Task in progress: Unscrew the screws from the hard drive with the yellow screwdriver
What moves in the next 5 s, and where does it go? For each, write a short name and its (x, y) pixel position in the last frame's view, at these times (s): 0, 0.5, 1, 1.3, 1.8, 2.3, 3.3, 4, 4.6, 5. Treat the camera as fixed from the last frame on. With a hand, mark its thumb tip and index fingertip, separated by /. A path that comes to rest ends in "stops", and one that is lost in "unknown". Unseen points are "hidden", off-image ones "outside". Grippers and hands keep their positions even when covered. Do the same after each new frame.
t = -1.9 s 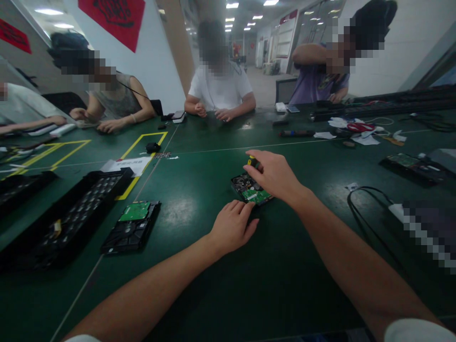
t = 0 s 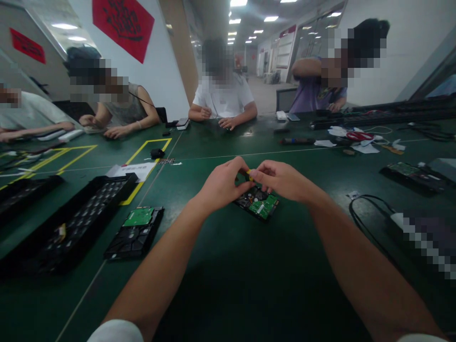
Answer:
left hand: (252, 182)/(248, 174) (248, 180)/(261, 171) (263, 180)/(262, 179) (260, 178)/(261, 172) (253, 174)/(261, 171) (262, 176)/(258, 176) (253, 170)/(258, 170) (254, 172)/(260, 171) (261, 174)/(264, 175) (261, 174)/(258, 172)
right hand: (250, 173)/(257, 179) (270, 193)/(275, 186) (271, 196)/(271, 192) (270, 197)/(270, 192) (276, 194)/(271, 194) stops

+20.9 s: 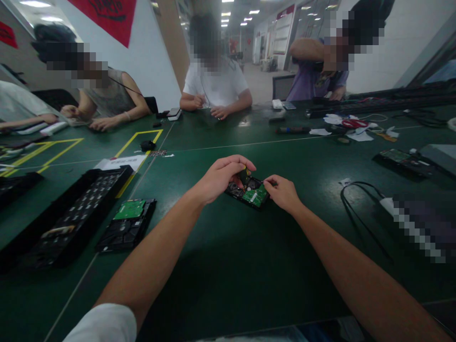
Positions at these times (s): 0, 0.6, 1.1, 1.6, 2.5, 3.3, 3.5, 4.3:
left hand: (246, 166)/(254, 170) (252, 164)/(254, 169) (249, 165)/(253, 161) (241, 161)/(249, 161) (252, 166)/(251, 167) (249, 161)/(250, 168) (249, 162)/(253, 170) (252, 163)/(256, 167)

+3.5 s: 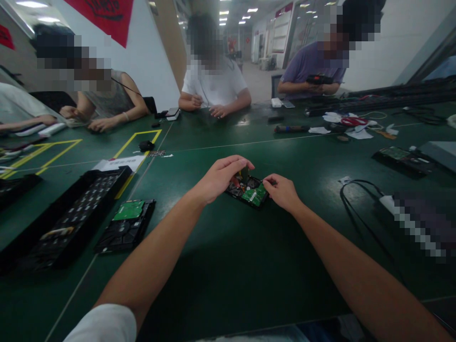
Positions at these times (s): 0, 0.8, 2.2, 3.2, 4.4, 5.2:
left hand: (247, 161)/(252, 169) (250, 163)/(255, 166) (248, 161)/(254, 162) (245, 159)/(246, 162) (253, 169)/(254, 167) (244, 162)/(250, 166)

